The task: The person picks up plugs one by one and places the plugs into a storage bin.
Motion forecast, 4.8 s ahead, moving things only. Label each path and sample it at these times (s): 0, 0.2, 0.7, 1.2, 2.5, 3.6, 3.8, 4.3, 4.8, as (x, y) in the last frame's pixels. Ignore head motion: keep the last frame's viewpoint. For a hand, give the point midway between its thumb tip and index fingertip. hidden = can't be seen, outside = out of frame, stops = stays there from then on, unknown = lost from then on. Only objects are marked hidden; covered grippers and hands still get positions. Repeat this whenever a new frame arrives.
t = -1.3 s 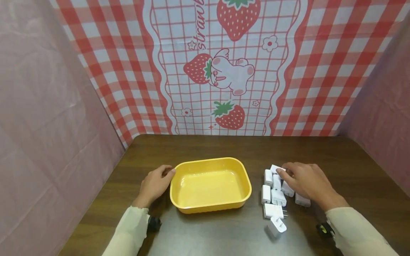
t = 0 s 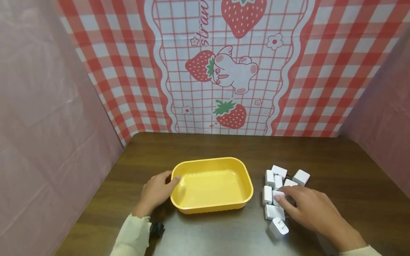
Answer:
white plug adapter: (277, 197) (277, 197) (277, 197) (278, 197) (283, 193) (224, 187) (215, 190) (199, 192) (189, 198)
right hand: (279, 195) (278, 201) (277, 205) (278, 201) (287, 194) (228, 190) (219, 193) (203, 194) (193, 197)

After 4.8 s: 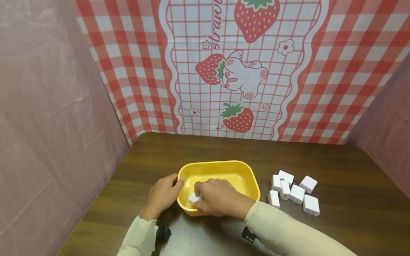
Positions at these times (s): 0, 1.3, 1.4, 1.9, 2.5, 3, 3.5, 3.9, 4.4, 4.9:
right hand: (200, 199) (215, 190) (218, 189) (235, 182) (253, 182) (270, 185) (289, 190) (303, 189) (316, 193) (317, 198)

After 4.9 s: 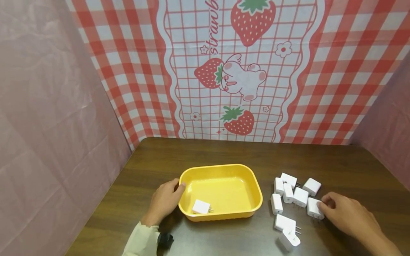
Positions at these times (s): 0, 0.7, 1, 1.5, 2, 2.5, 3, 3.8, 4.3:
white plug adapter: (315, 208) (315, 208) (316, 207) (316, 205) (316, 206) (318, 207) (321, 205) (312, 200) (298, 197)
right hand: (320, 201) (316, 203) (316, 202) (317, 200) (315, 201) (317, 203) (319, 200) (311, 196) (298, 194)

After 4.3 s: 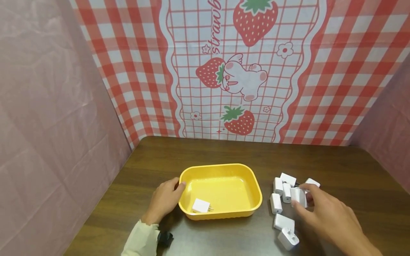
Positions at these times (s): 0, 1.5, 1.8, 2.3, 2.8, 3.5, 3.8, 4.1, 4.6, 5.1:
white plug adapter: (299, 197) (242, 187) (230, 186) (211, 188) (200, 187) stops
right hand: (298, 194) (245, 187) (232, 186) (214, 187) (204, 185) (202, 187) (212, 185) (235, 178) (257, 188) (270, 194)

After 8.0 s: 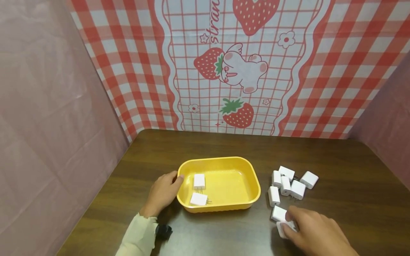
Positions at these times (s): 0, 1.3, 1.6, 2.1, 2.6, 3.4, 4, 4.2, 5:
white plug adapter: (284, 229) (261, 190) (247, 185) (225, 188) (213, 195) (215, 198) stops
right hand: (285, 224) (270, 187) (256, 183) (231, 185) (218, 190) (225, 186) (244, 184) (251, 186) (277, 202)

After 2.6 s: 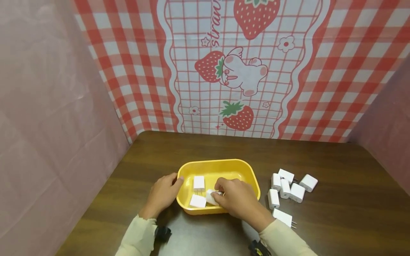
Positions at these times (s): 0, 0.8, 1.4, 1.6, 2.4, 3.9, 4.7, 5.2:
white plug adapter: (283, 218) (283, 218) (283, 218) (283, 218) (283, 218) (282, 218) (284, 211) (276, 204)
right hand: (218, 191) (225, 188) (244, 186) (251, 188) (277, 204) (282, 220) (283, 210) (277, 204)

